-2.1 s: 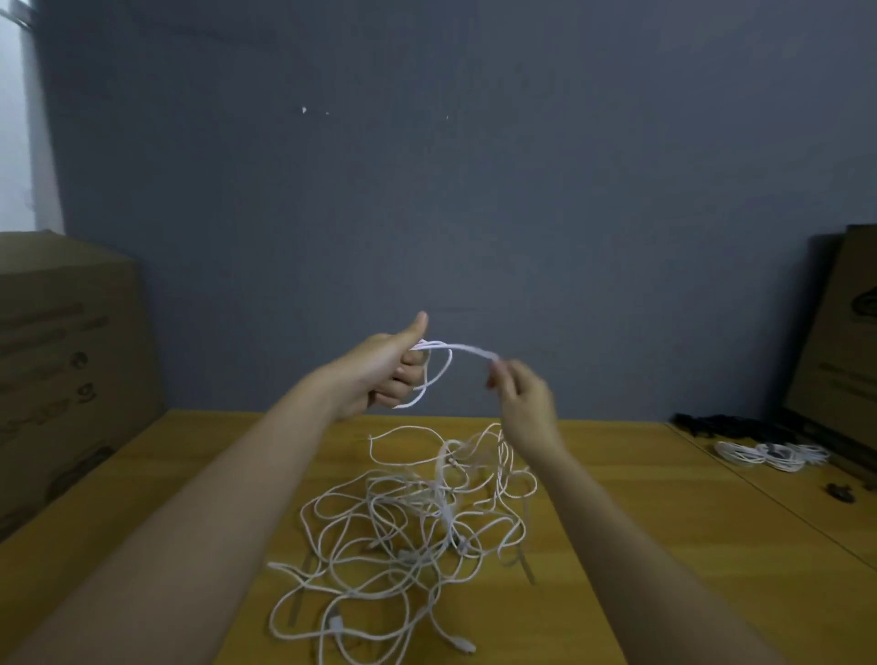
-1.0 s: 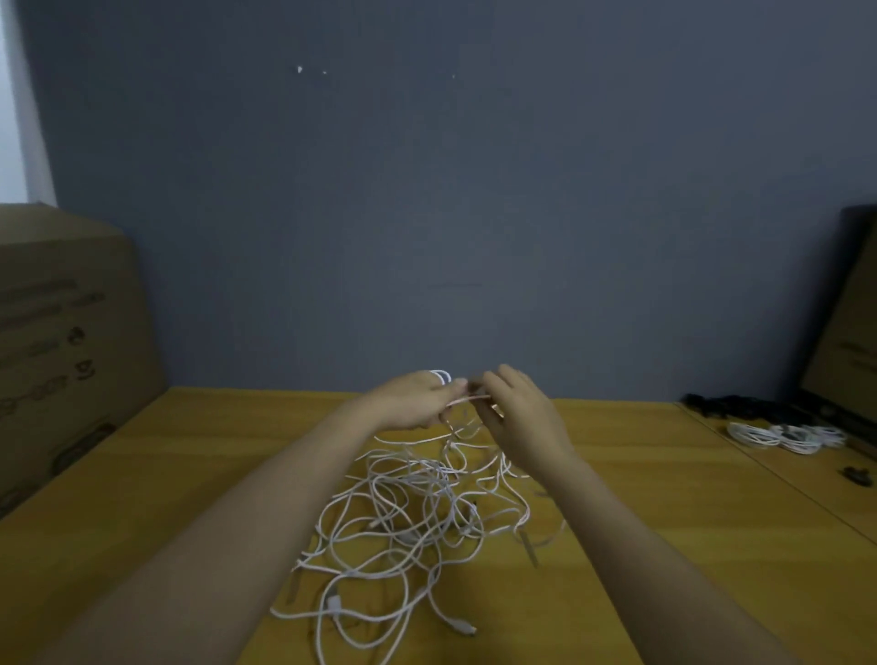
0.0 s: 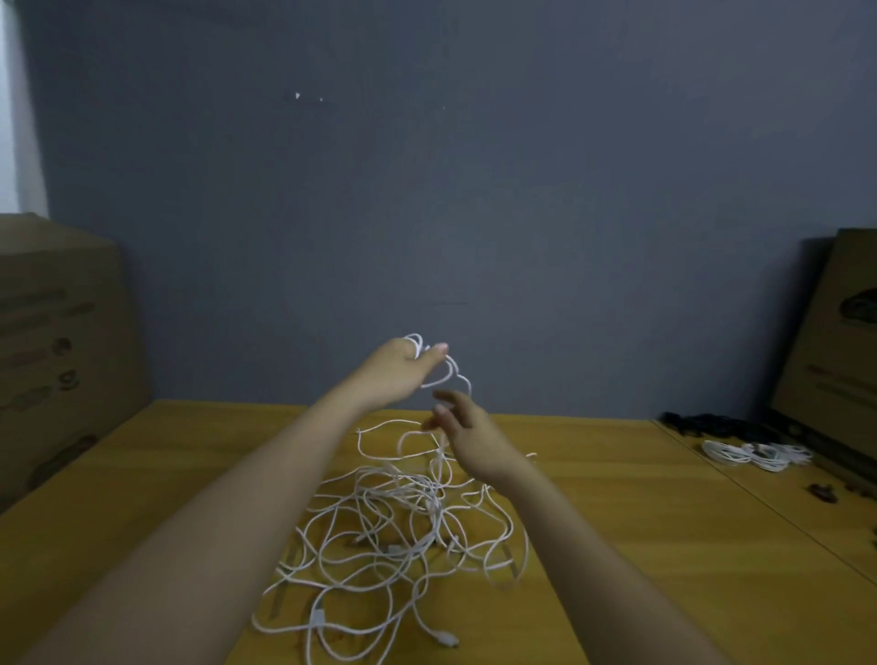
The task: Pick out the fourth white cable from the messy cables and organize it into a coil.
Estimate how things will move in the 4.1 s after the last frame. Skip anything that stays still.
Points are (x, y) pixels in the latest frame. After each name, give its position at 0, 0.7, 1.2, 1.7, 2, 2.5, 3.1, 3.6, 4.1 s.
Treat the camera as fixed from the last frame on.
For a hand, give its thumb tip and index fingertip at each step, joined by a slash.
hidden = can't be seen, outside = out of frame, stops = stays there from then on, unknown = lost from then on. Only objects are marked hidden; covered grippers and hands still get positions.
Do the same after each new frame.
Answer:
white cable (fourth): (432, 357) (438, 354) (396, 374) (438, 412) (430, 415) (448, 422) (420, 391) (368, 353) (401, 382)
left hand: (439, 339)/(412, 370) (443, 321)/(425, 350) (425, 373)/(407, 423) (464, 367)/(424, 423) (445, 379)/(410, 406) (433, 393)/(444, 418) (404, 352)/(404, 381) (334, 317)/(342, 339) (431, 378)/(420, 388)
right hand: (435, 407)/(431, 395) (427, 377)/(412, 396) (427, 424)/(428, 412) (426, 431)/(416, 408) (425, 414)/(418, 410) (467, 388)/(445, 404) (452, 397)/(434, 415) (457, 441)/(466, 482) (412, 491)/(432, 501)

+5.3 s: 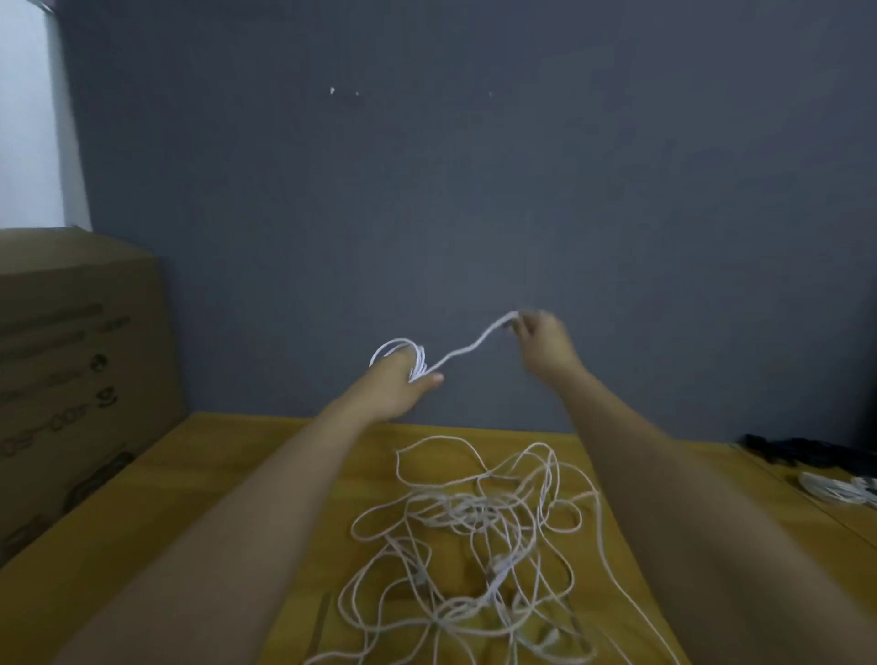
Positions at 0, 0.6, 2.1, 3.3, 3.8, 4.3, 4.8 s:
white cable (fourth): (408, 358) (407, 355) (425, 461) (393, 433) (417, 512) (461, 579) (488, 550)
left hand: (439, 376)/(413, 381) (435, 359)/(408, 372) (459, 461)/(431, 491) (421, 432)/(428, 461) (455, 507)/(443, 526) (465, 513)/(441, 582) (482, 465)/(499, 542)
right hand: (512, 331)/(510, 335) (485, 430)/(510, 444) (587, 493)/(579, 525) (428, 612)/(431, 587) (474, 560)/(482, 549) (479, 520)/(451, 519) (512, 494)/(496, 525)

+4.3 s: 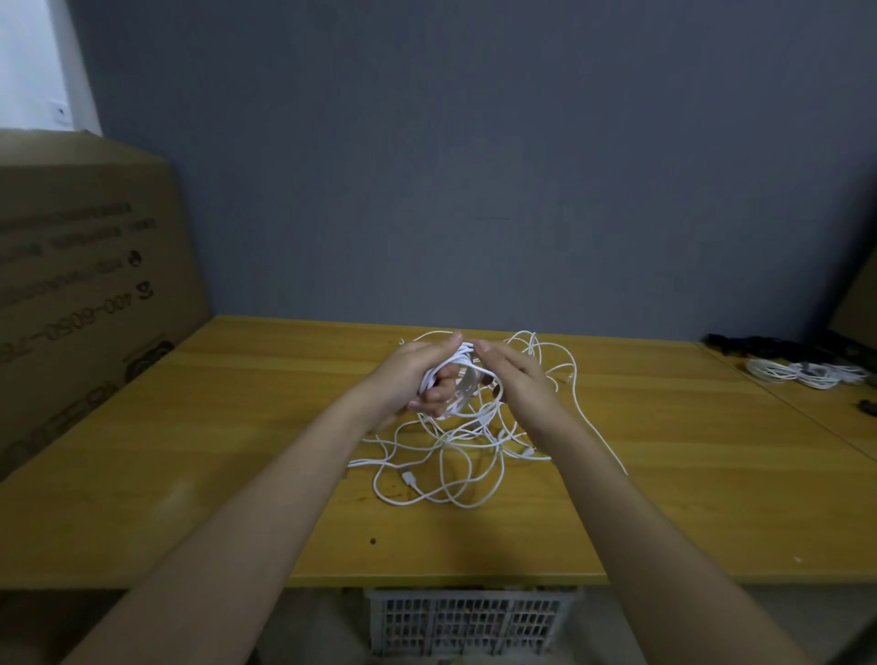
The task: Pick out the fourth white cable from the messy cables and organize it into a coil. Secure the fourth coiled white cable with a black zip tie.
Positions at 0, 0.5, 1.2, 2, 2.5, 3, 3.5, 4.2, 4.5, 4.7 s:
white cable (fourth): (460, 378) (480, 361) (493, 327) (477, 317) (503, 271) (572, 181) (723, 149) outside outside outside
left hand: (463, 333)/(446, 375) (477, 301)/(488, 356) (484, 292)/(480, 319) (467, 288)/(461, 311) (495, 247)/(487, 271) (578, 154)/(557, 180) (725, 106)/(703, 136) (870, 229)/(859, 242) outside outside
right hand: (474, 343)/(452, 343) (499, 324)/(486, 344) (510, 298)/(488, 306) (474, 313)/(473, 302) (501, 264)/(506, 272) (578, 179)/(580, 187) (729, 148)/(733, 153) outside outside outside

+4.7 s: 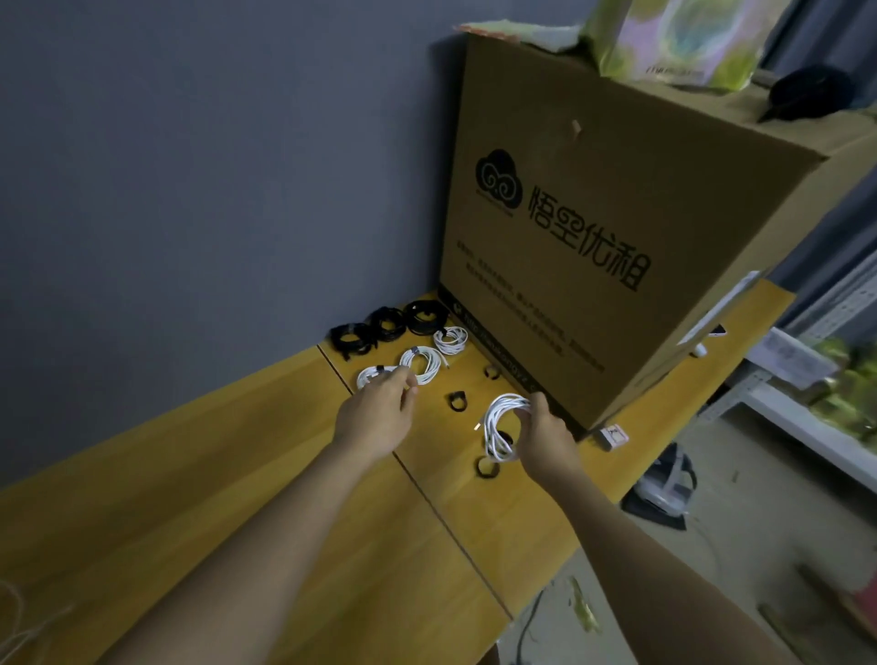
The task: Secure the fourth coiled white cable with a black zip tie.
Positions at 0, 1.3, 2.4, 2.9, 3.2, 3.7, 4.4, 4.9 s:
white cable (fourth): (504, 425) (505, 393) (464, 312) (453, 282) (445, 281) (437, 294) (432, 336) (437, 300)
black cable tie: (492, 372) (490, 368) hidden hidden (440, 234) (429, 245) (436, 291) (442, 261)
left hand: (407, 383)/(409, 385) (483, 364)/(486, 362) (442, 269)/(450, 275) (443, 225)/(443, 227) (450, 244)/(447, 223) (439, 256)/(431, 243) (438, 296)/(431, 286) (432, 266)/(428, 252)
right hand: (523, 414)/(526, 419) (514, 380)/(517, 370) (462, 285)/(456, 282) (452, 251)/(457, 261) (447, 245)/(443, 255) (436, 252)/(427, 266) (438, 291)/(421, 305) (444, 271)/(425, 248)

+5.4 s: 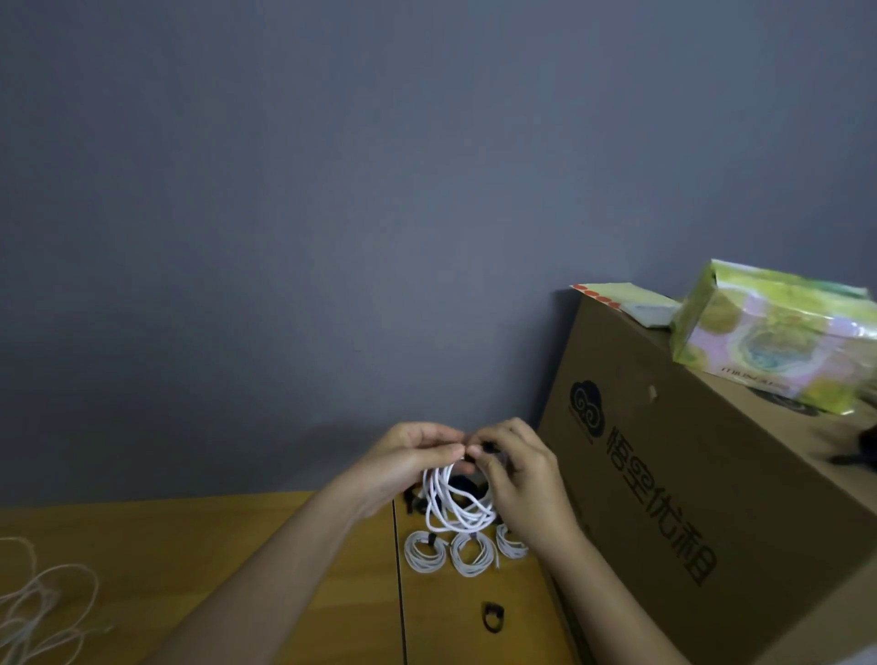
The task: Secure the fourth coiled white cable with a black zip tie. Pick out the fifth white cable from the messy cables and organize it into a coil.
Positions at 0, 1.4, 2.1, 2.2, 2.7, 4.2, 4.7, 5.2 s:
white cable (fourth): (459, 494) (431, 465) (417, 439) (418, 437) (417, 459) (492, 546) (509, 560) (522, 572)
black cable tie: (470, 451) (441, 428) (434, 400) (437, 399) (435, 426) (492, 519) (515, 545) (535, 568)
left hand: (466, 451)/(474, 441) (441, 420)/(434, 429) (430, 390)/(434, 389) (431, 399)/(432, 388) (429, 431)/(428, 413) (491, 520)/(485, 525) (495, 544)/(498, 548) (474, 548)/(478, 548)
right hand: (476, 448)/(467, 447) (441, 406)/(435, 407) (467, 400)/(443, 408) (463, 397)/(440, 408) (449, 415)/(435, 412) (505, 540)/(499, 520) unknown

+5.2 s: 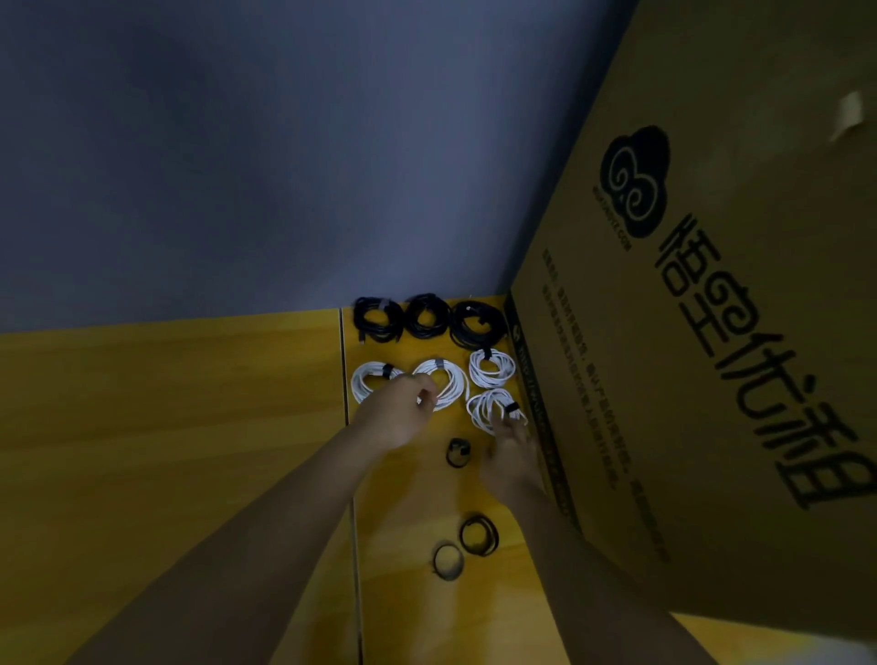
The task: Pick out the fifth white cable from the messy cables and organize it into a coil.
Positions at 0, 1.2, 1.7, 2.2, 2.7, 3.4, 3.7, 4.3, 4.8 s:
white cable (fifth): hidden outside outside (14, 388) outside outside outside outside outside
left hand: (430, 393)/(437, 390) outside outside outside outside unknown
right hand: (483, 441)/(497, 404) outside outside outside outside unknown

